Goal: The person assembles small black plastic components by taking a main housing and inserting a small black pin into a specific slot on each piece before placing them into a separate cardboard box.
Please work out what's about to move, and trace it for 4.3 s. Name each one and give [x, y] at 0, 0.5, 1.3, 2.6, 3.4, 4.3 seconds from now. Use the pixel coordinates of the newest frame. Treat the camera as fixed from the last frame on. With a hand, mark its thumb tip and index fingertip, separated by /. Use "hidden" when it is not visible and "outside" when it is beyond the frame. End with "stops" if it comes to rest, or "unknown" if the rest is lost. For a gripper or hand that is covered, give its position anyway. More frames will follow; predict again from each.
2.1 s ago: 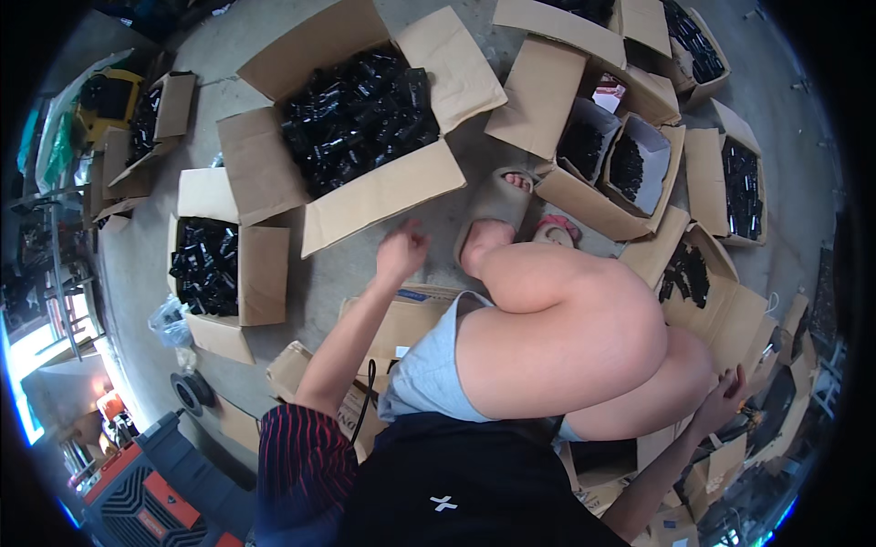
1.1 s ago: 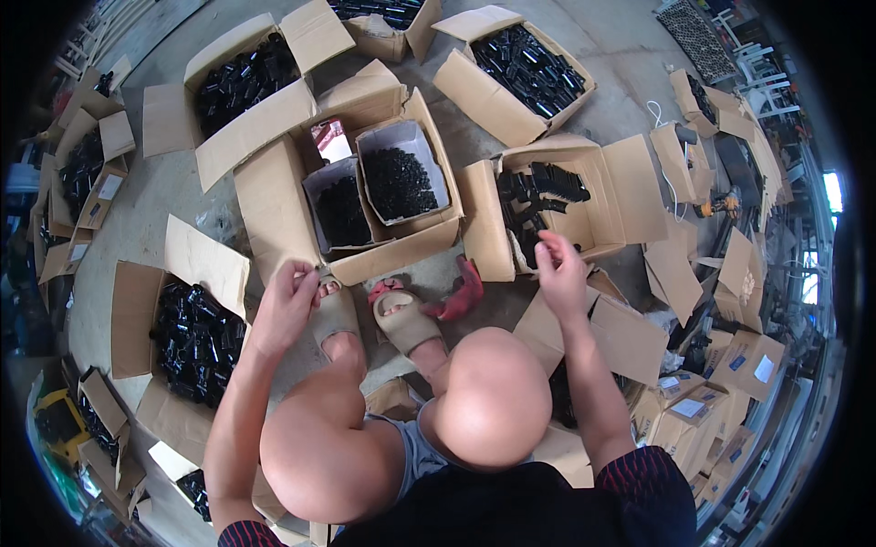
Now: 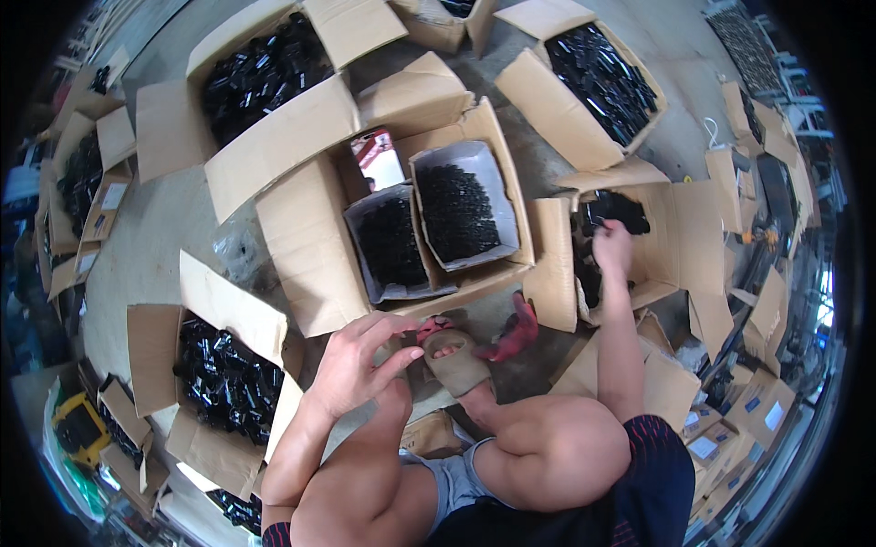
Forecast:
black clamp housing: hidden [425, 337] [416, 333] [423, 322] [405, 324] [372, 324]
left hand: [419, 354]/[414, 328] [428, 325]/[436, 310] [413, 341]/[414, 321] [434, 352]/[419, 296] [418, 352]/[401, 303] [378, 330]/[356, 296]
right hand: [602, 227]/[606, 222] [423, 321]/[427, 313] [417, 320]/[412, 304] [426, 321]/[419, 292] [405, 324]/[398, 298] [401, 261]/[389, 252]

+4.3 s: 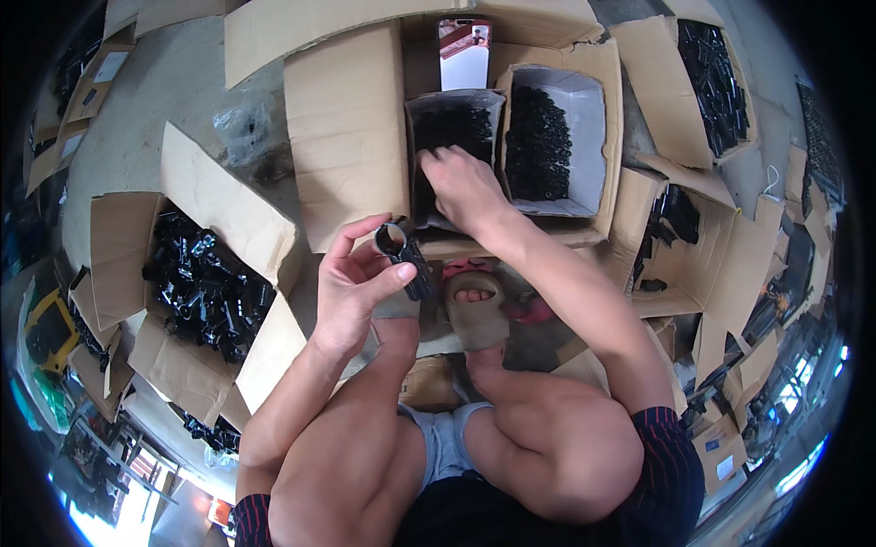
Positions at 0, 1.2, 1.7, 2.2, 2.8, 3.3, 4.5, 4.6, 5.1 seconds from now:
black clamp housing: [405, 257] [435, 237] [430, 247] [413, 225] [411, 220] [422, 201] [436, 200] [429, 201] [421, 221]
left hand: [413, 268]/[388, 215] [444, 266]/[426, 210] [437, 265]/[443, 242] [398, 235]/[418, 220] [400, 240]/[416, 218] [422, 230]/[423, 201] [433, 239]/[416, 203] [433, 238]/[418, 203] [418, 243]/[409, 206]
right hand: [445, 180]/[433, 166] [442, 261]/[445, 241] [446, 254]/[439, 240] [450, 169]/[448, 166] [452, 171]/[448, 165] [451, 210]/[451, 199] [443, 215]/[462, 212] [445, 218]/[463, 211] [456, 212]/[473, 228]

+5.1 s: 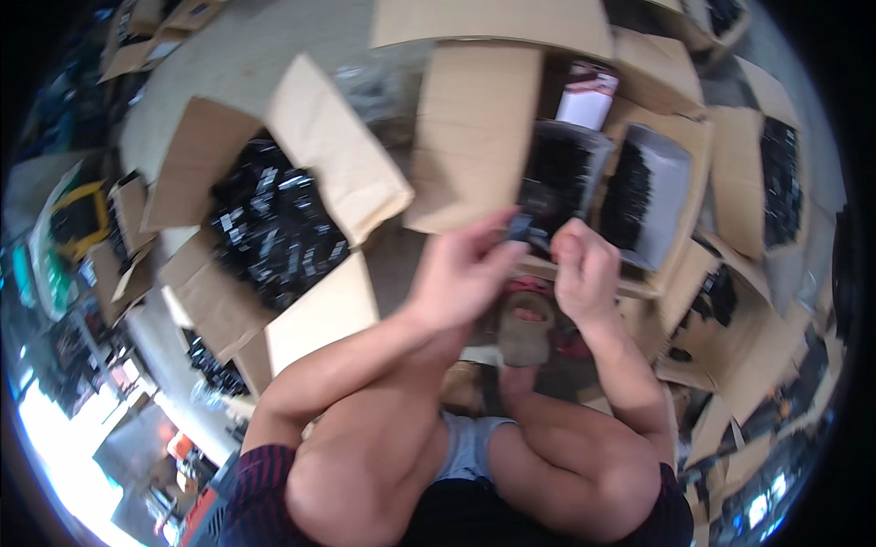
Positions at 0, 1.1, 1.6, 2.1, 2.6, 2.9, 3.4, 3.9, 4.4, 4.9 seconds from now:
black clamp housing: hidden hidden hidden hidden hidden hidden [713, 302] [536, 293] [564, 244] [559, 251]
left hand: [518, 246]/[515, 211] [377, 210]/[388, 195] [410, 215]/[414, 203] [509, 261]/[516, 235] [511, 277]/[517, 252] [504, 273]/[507, 248] [528, 271]/[536, 261] [527, 263]/[542, 267] [544, 274]/[548, 201] [545, 285]/[560, 210]
right hand: [562, 229]/[566, 249] [678, 316]/[692, 315] [679, 301]/[678, 304] [712, 310]/[712, 311] [692, 293]/[701, 296] [683, 289]/[697, 293] [709, 300]/[719, 300] [547, 312]/[535, 272] [581, 256]/[574, 234] [565, 269]/[571, 229]

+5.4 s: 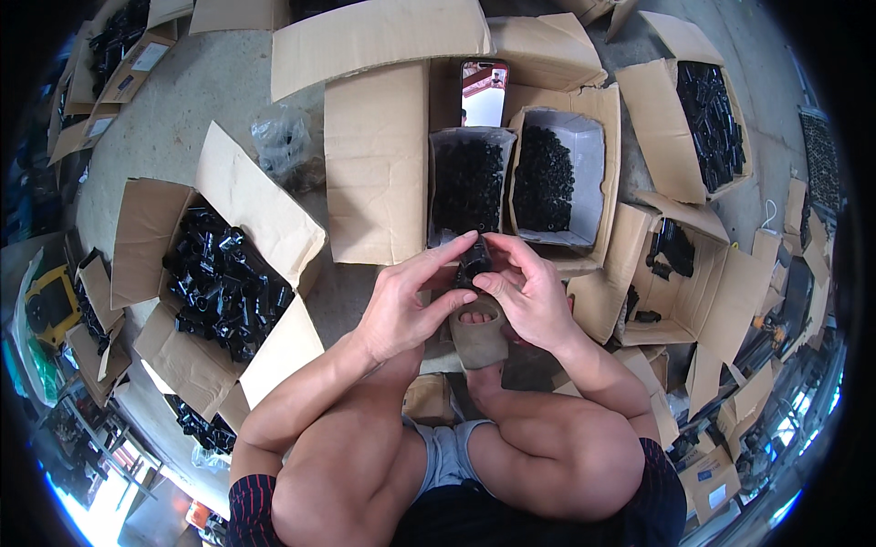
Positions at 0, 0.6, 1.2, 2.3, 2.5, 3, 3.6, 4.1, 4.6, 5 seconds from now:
black clamp housing: [474, 263] [456, 274] [427, 256] [440, 249] [443, 249] [452, 251] [448, 251] [443, 246] [446, 225] [444, 224]
left hand: [468, 298]/[469, 234] [459, 302]/[453, 240] [430, 268]/[416, 219] [442, 273]/[424, 213] [446, 276]/[432, 215] [444, 267]/[452, 245] [437, 268]/[436, 247] [429, 262]/[435, 241] [439, 253]/[433, 227] [439, 255]/[430, 228]
right hand: [478, 276]/[480, 239] [469, 270]/[468, 248] [460, 193]/[455, 189] [461, 252]/[459, 248] [461, 258]/[461, 253] [461, 255]/[454, 253] [539, 205]/[535, 198] [533, 204]/[534, 197] [482, 246]/[490, 235] [464, 251]/[471, 240]

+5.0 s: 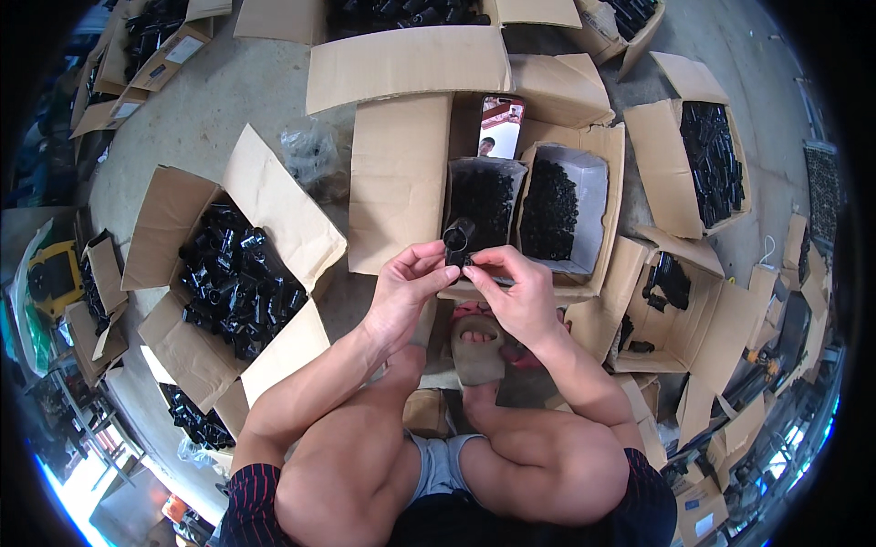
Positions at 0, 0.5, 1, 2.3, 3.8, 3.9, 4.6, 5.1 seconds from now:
left hand: [450, 272]/[444, 247] [452, 271]/[449, 248] [457, 268]/[452, 246] [462, 255]/[458, 241] [458, 259]/[454, 245] [461, 260]/[457, 246] [469, 259]/[463, 242] [224, 279]/[224, 265]
right hand: [473, 270]/[481, 261] [476, 266]/[483, 263] [478, 264]/[485, 255] [473, 253]/[481, 253] [471, 254]/[482, 257] [471, 256]/[481, 256] [484, 248]/[478, 267] [630, 343]/[620, 335]

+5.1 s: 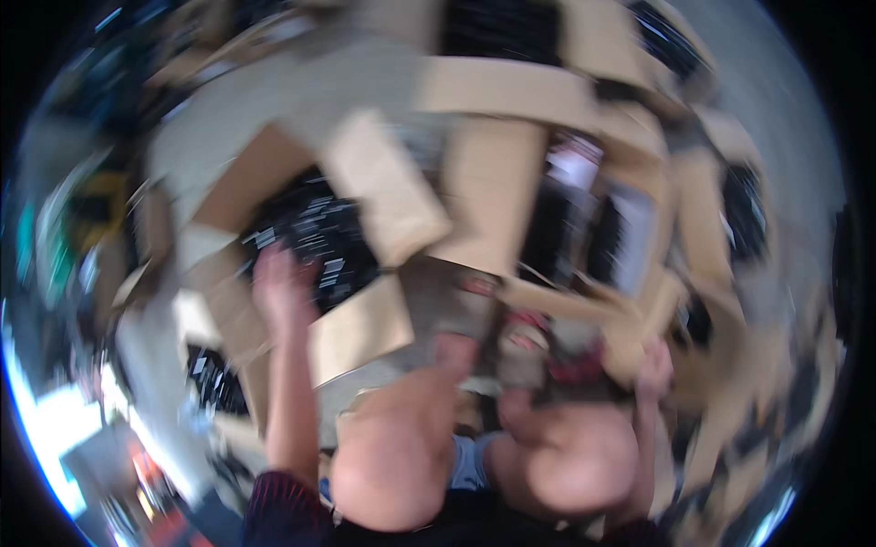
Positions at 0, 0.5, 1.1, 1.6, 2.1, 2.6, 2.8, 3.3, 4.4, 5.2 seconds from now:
black clamp housing: hidden hidden hidden [651, 287] [572, 214] [534, 234] [524, 238] [519, 242] [511, 248] [471, 235]
left hand: [279, 258]/[278, 247] [300, 320]/[296, 312] [297, 332]/[289, 323] [557, 379]/[612, 293] [579, 261]/[586, 210] [533, 242]/[521, 212] [524, 243]/[517, 218] [515, 244]/[512, 223] [511, 254]/[502, 223] [478, 240]/[461, 208]
right hand: [653, 341]/[643, 334] [653, 335]/[655, 329] [662, 323]/[667, 314] [677, 296]/[681, 268] [571, 247]/[557, 236] [562, 246]/[563, 237] [556, 254]/[559, 239] [551, 258]/[553, 245] [527, 277]/[531, 263] [511, 213]/[510, 210]

